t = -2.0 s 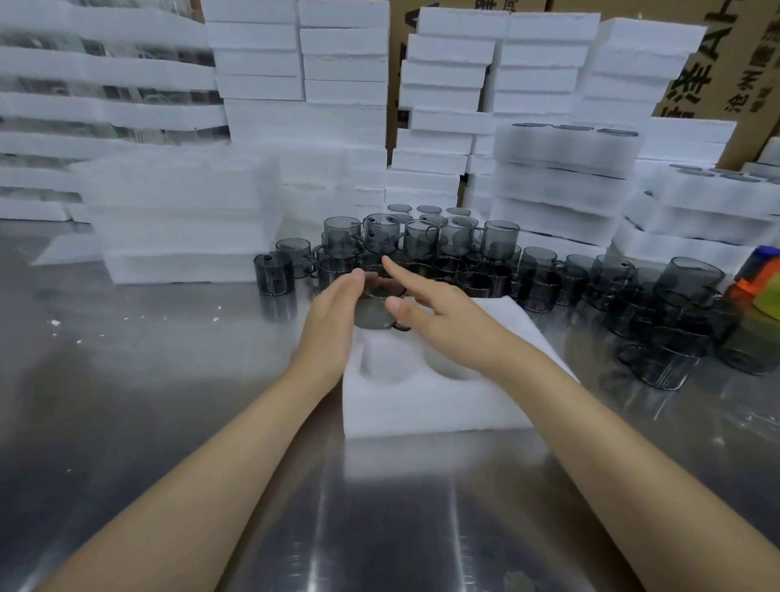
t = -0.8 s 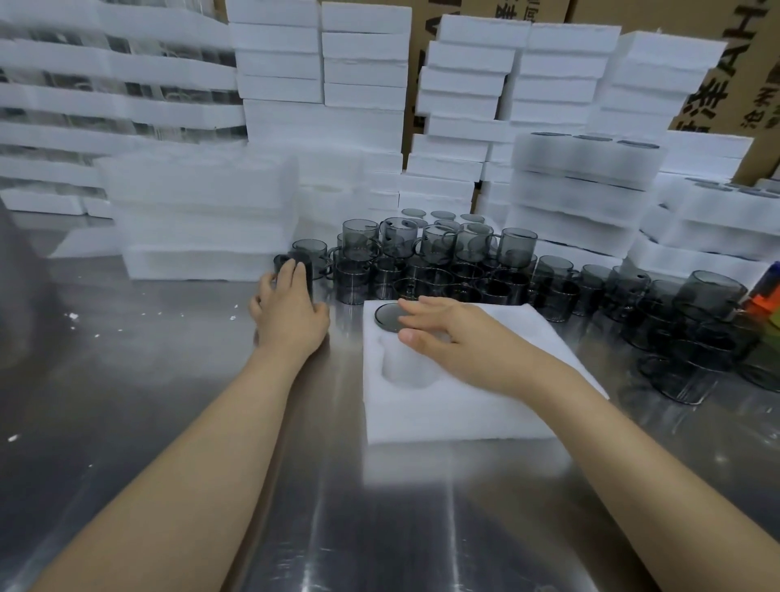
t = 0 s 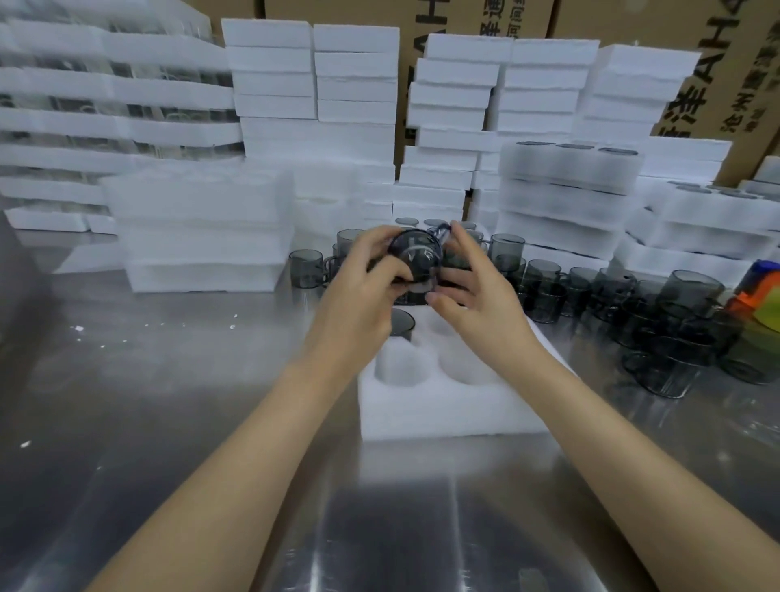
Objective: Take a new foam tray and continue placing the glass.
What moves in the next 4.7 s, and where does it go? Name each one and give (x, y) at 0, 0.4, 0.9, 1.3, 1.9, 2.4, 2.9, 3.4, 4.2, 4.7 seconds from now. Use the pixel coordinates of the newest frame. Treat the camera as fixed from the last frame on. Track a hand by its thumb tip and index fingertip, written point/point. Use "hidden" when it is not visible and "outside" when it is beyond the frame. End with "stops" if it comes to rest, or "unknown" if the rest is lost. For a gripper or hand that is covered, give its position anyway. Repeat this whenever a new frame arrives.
smoky glass mug: (416, 258) (426, 288) (434, 266) (454, 273) (444, 311) (438, 315) (434, 320) (444, 321) stops
smoky glass mug: (351, 243) (351, 243) (351, 243) (351, 243) (351, 243) (351, 243) (351, 243) (342, 250) (464, 247) (449, 284)
left hand: (392, 283)/(408, 275) (426, 320)/(418, 254) (391, 285)/(405, 226) (401, 277)/(408, 244) (325, 295)/(330, 280) (356, 287)/(351, 261) (372, 275)/(381, 243) (369, 263)/(371, 260) (457, 298)/(472, 230) (453, 316)/(467, 250)
right hand: (427, 294)/(455, 219) (422, 324)/(423, 240) (421, 302)/(447, 247) (422, 282)/(449, 234) (419, 313)/(432, 267) (426, 307)/(428, 269) (428, 331)/(430, 299) (424, 330)/(429, 297) (473, 279)/(483, 231) (432, 306)/(441, 274)

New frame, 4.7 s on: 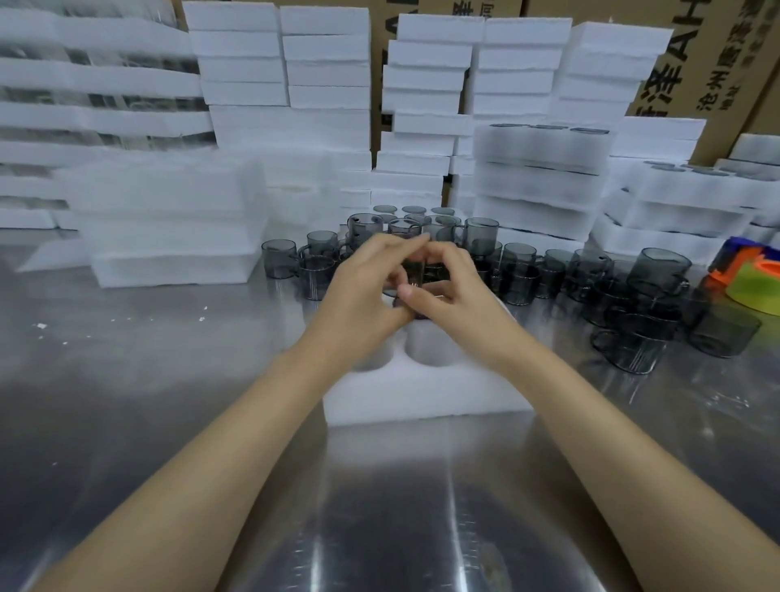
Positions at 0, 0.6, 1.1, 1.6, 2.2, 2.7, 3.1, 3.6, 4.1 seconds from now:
smoky glass mug: (411, 266) (465, 266) (471, 288) (469, 301) stops
smoky glass mug: (518, 284) hidden hidden hidden hidden (524, 291) (530, 249) (415, 276) (407, 291)
left hand: (418, 299)/(429, 231) (340, 286)/(361, 258) (346, 294)/(368, 281) (346, 292)/(370, 283) (347, 295)/(371, 283) (341, 306)/(372, 283) (340, 309)/(363, 276) (351, 310)/(379, 288) (352, 348)/(385, 288)
right hand: (395, 290)/(403, 256) (448, 295)/(466, 242) (457, 293)/(453, 247) (446, 304)/(440, 255) (494, 273)/(481, 273) (516, 300)/(523, 284) (514, 251)/(529, 258) (407, 304)/(423, 234) (381, 297)/(397, 245)

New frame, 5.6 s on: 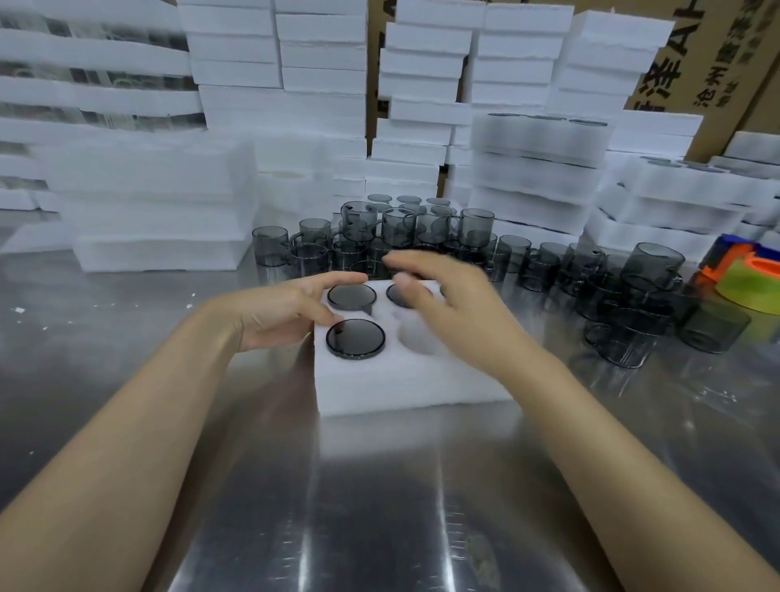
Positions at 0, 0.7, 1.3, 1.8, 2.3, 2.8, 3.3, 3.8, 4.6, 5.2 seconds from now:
smoky glass mug: (628, 339) (554, 317) (545, 271) (448, 271) (468, 260) (425, 320) (423, 336) stops
smoky glass mug: hidden hidden hidden (601, 298) (601, 298) (601, 298) (601, 298) (601, 298) (539, 300) (534, 301)
left hand: (337, 327)/(375, 284) (342, 331)/(376, 285) (357, 321)/(377, 282) (360, 329)/(376, 283) (359, 330)/(377, 285) (362, 332)/(378, 284) (358, 322)/(377, 283) (361, 334)/(377, 287) stops
right hand: (396, 273)/(380, 255) (563, 296)/(558, 278) (524, 284)/(535, 282) (430, 305)/(445, 244) (465, 249)/(455, 237) (394, 328)/(395, 269) (394, 337)/(373, 298) (480, 265)/(482, 244) (538, 279)/(522, 263) (503, 316)/(513, 316)

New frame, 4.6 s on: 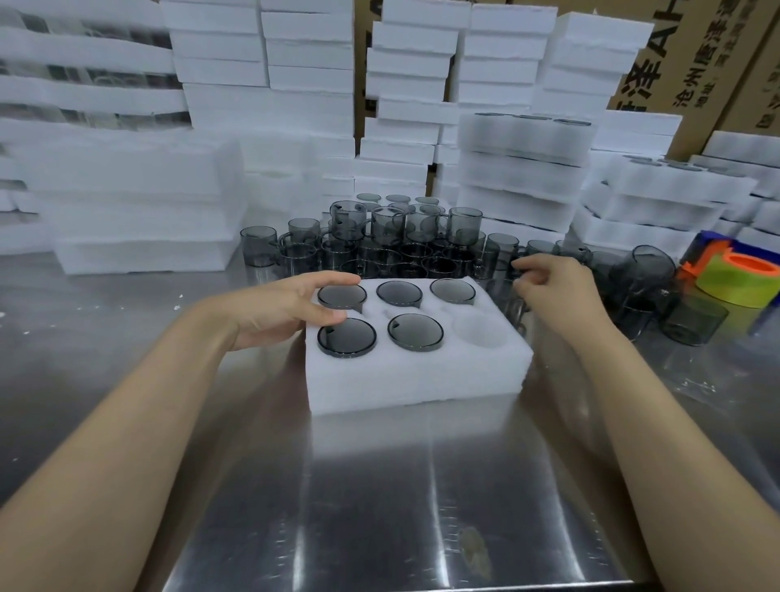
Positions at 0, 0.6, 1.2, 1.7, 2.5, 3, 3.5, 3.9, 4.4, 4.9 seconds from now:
smoky glass mug: (526, 297) (522, 298) (483, 247) (485, 246) (483, 314) (474, 324) (475, 326) stops
left hand: (351, 324)/(369, 284) (352, 330)/(369, 285) (352, 328)/(369, 284) (354, 329)/(369, 285) (347, 324)/(370, 284) (351, 326)/(370, 284) (348, 322)/(368, 280) (320, 275)/(334, 267) (332, 264)/(350, 271) (308, 267)/(313, 298)
right hand: (525, 276)/(510, 260) (492, 313)/(501, 313) (478, 280)/(490, 278) (480, 251)/(475, 236) (457, 323)/(438, 283) (443, 291)/(422, 279) (422, 310)/(413, 279) (419, 324)/(418, 276) (447, 279)/(430, 260) (458, 292)/(460, 278)

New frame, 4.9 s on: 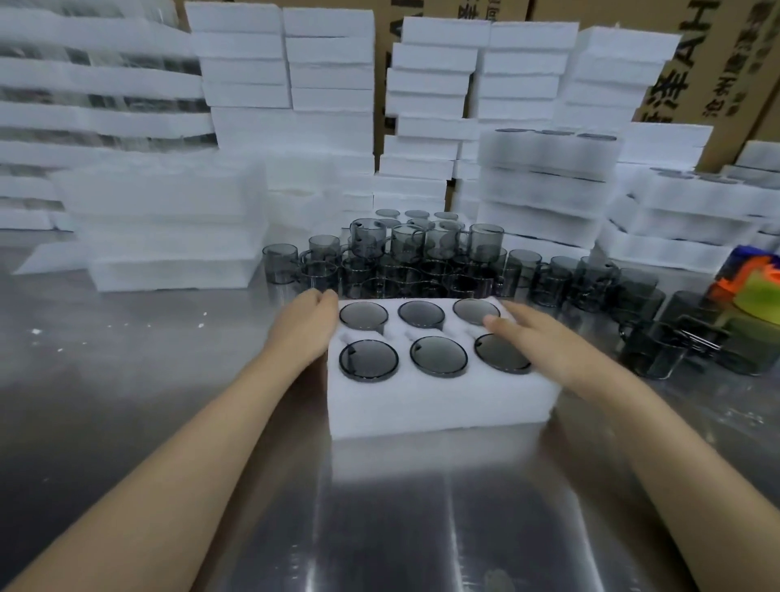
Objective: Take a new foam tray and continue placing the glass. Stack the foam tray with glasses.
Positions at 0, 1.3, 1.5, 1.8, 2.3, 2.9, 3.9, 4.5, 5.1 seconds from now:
white six-hole foam tray: (439, 365) (431, 316) (396, 287) (412, 259) (409, 128) (404, 200) (416, 206) stops
smoky glass mug: (363, 316) (363, 272) (318, 254) (318, 232) hidden hidden hidden hidden hidden
smoky glass mug: (422, 315) (430, 271) (386, 238) (392, 212) hidden hidden hidden hidden hidden
smoky glass mug: (475, 312) (492, 270) (450, 223) (458, 187) hidden hidden hidden hidden hidden
smoky glass mug: (368, 360) (366, 345) (335, 326) (343, 310) hidden hidden hidden hidden hidden
smoky glass mug: (438, 356) (435, 342) (405, 308) (418, 284) hidden hidden hidden hidden hidden
smoky glass mug: (502, 353) (499, 340) (472, 291) (491, 256) hidden hidden hidden hidden hidden
white six-hole foam tray: (158, 188) (158, 188) (158, 188) (158, 188) (158, 188) (158, 188) (150, 156) (383, 360) (426, 384)
left hand: (328, 287)/(334, 317) (355, 272)/(346, 249) (313, 263)/(323, 260) (313, 239)/(356, 251) (333, 277)/(344, 264) (329, 285)/(345, 275) (319, 288)/(315, 298) (276, 300)/(288, 294) (332, 357)/(339, 330)
right hand: (481, 314)/(482, 298) (482, 294)/(551, 235) (452, 334)/(455, 278) (449, 319)/(437, 290) (425, 152)/(436, 115) (424, 205)/(421, 188) (204, 186)/(198, 146) (448, 395)/(444, 398) (481, 307)/(477, 279)

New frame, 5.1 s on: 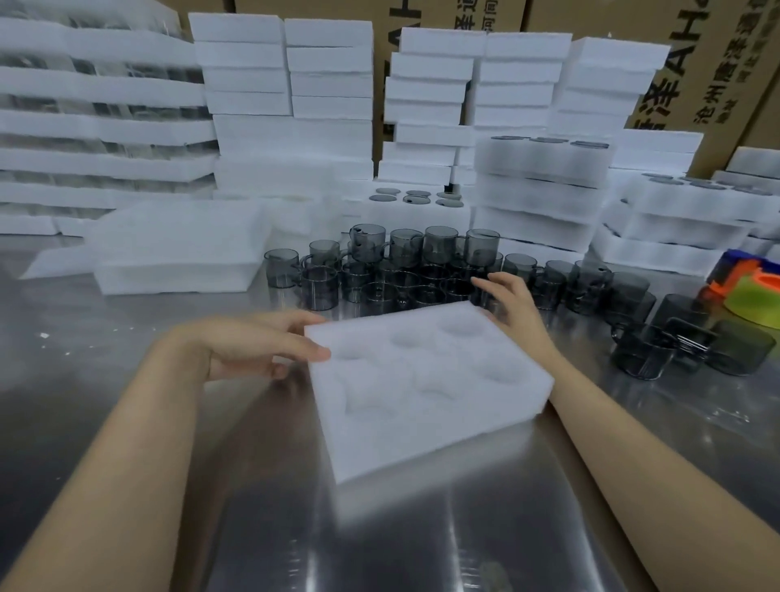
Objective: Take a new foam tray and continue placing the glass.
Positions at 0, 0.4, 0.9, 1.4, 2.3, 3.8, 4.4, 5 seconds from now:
white six-hole foam tray: (424, 385) (426, 382) (435, 366) stops
smoky glass mug: (463, 289) (480, 295) (445, 257) (412, 298) (409, 291) (371, 324) stops
smoky glass mug: (319, 287) (319, 287) (319, 287) (319, 287) (319, 287) (319, 287) (321, 287) (347, 240)
left hand: (333, 359)/(340, 333) (328, 334)/(337, 334) (346, 303)/(346, 294) (397, 326)/(391, 273) (410, 330)/(412, 334) (374, 318)/(375, 292) (325, 316)/(317, 272) (343, 263)/(353, 254)
right hand: (477, 310)/(473, 283) (482, 315)/(491, 304) (449, 289)/(452, 275) (418, 326)/(422, 323) (429, 313)/(414, 310) (407, 344)/(384, 324) (405, 345)/(382, 325) (419, 321)/(398, 288)

